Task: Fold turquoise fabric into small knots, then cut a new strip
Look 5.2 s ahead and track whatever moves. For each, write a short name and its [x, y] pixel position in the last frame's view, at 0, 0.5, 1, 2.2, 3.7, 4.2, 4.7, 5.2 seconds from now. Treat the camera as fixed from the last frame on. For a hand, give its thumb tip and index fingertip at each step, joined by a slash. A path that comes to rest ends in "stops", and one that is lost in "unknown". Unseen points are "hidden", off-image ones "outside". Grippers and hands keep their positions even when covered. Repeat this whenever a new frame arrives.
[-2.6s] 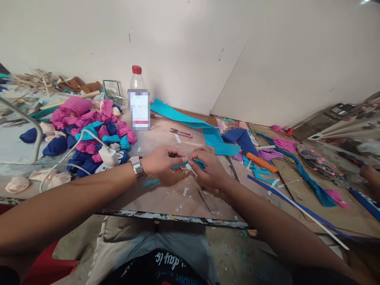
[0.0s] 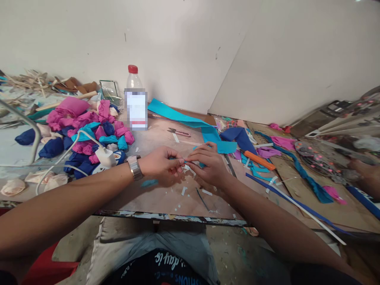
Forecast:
left hand: [190, 163]/[183, 170] [186, 161]/[185, 162] [183, 162]/[181, 165] [183, 162]/[181, 164] [190, 159]/[185, 171] [189, 161]/[184, 168] [187, 161]/[181, 170] [189, 160]/[184, 168]

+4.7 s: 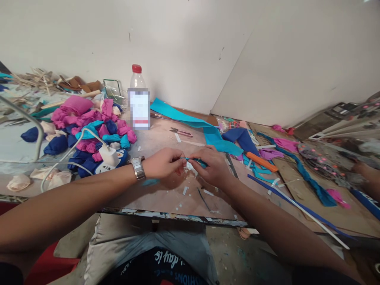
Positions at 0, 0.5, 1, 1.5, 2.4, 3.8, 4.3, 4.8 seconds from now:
left hand: [189, 161]/[183, 170] [190, 160]/[186, 168] [188, 165]/[184, 171] [185, 165]/[184, 173] [190, 160]/[184, 169] [193, 155]/[187, 172] [189, 162]/[184, 165] [187, 159]/[188, 160]

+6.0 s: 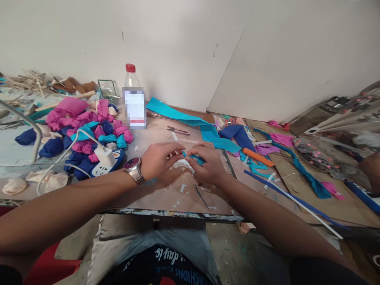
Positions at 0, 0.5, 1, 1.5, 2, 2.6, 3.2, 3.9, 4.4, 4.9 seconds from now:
left hand: [183, 155]/[183, 151] [187, 152]/[184, 159] [189, 158]/[181, 167] [183, 159]/[183, 161] [183, 157]/[182, 158] [186, 157]/[184, 155] [185, 157]/[185, 158] [186, 157]/[186, 156] [187, 158]/[185, 158] [188, 156]/[187, 156]

